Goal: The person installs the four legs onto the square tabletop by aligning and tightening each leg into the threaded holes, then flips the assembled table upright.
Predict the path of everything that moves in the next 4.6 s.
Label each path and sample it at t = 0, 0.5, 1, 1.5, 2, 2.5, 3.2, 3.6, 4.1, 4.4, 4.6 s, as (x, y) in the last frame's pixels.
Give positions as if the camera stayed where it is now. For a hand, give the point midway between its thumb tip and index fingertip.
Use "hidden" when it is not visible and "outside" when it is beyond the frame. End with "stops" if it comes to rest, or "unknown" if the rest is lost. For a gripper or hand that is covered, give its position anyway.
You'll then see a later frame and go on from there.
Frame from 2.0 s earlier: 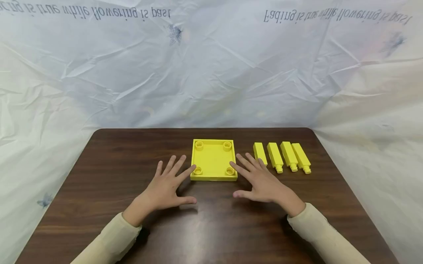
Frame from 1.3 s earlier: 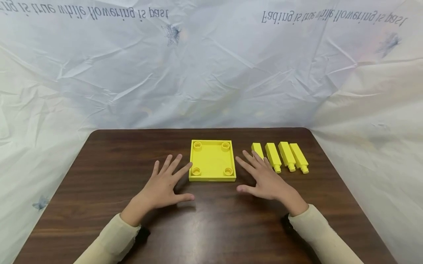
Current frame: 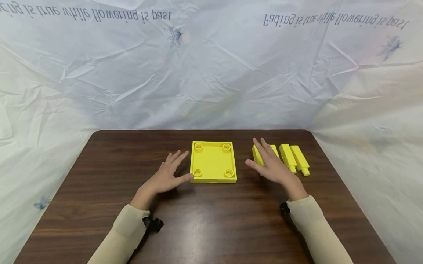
yellow square table leg: (258, 157) (258, 157) (258, 157) (252, 158) (251, 157) (245, 148) (233, 135) (228, 133) (220, 130) (216, 132) (216, 133)
left hand: (190, 164) (189, 155) (193, 155) stops
right hand: (253, 151) (253, 150) (258, 149) (253, 157) (255, 157) (251, 148) (237, 132) (231, 131) (221, 129) (217, 131) (215, 132)

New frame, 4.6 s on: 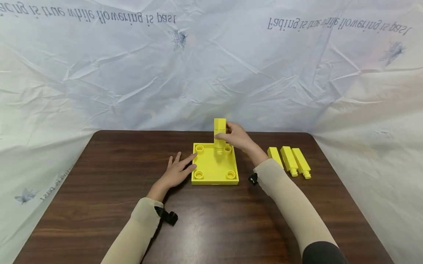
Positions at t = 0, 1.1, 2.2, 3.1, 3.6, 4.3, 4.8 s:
yellow square table leg: (220, 136) (204, 134) (202, 138) stops
right hand: (218, 134) (202, 132) (199, 136) (197, 139) (199, 142) (199, 143) (197, 141)

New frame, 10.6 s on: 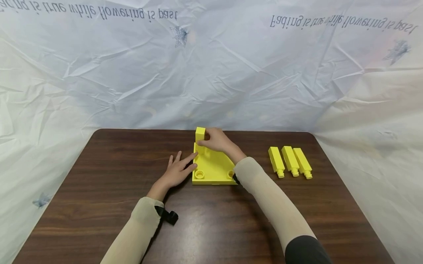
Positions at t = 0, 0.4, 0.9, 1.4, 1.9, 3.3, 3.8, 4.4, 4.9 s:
right hand: (201, 143) (199, 143) (199, 143) (198, 143) (199, 141) (249, 144) (262, 150) (264, 151) (263, 153)

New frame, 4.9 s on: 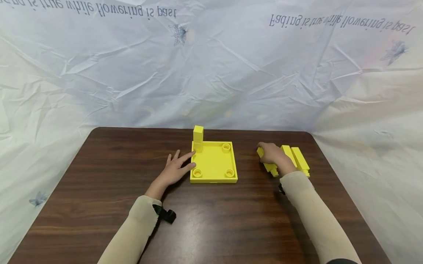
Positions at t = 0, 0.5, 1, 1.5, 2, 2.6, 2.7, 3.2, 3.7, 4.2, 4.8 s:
yellow square table leg: (268, 161) (267, 161) (266, 160) (268, 159) (265, 159) (260, 158) (259, 158) (251, 157) (241, 153) (233, 153) (221, 151)
right hand: (261, 153) (261, 152) (260, 151) (261, 151) (258, 150) (252, 149) (252, 149) (244, 146) (233, 141) (225, 143) (214, 144)

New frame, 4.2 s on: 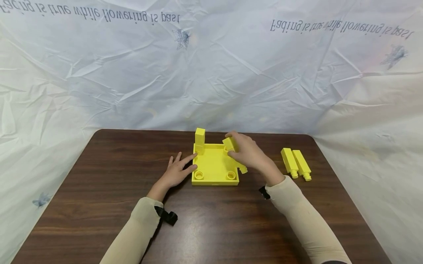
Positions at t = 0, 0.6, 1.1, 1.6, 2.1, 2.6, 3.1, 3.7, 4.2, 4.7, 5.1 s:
yellow square table leg: (235, 155) (223, 153) (215, 153) (211, 152) (208, 153) (204, 157) (201, 162) (200, 165) stops
right hand: (227, 145) (216, 146) (209, 145) (206, 144) (205, 145) (203, 152) (199, 157) (197, 162) stops

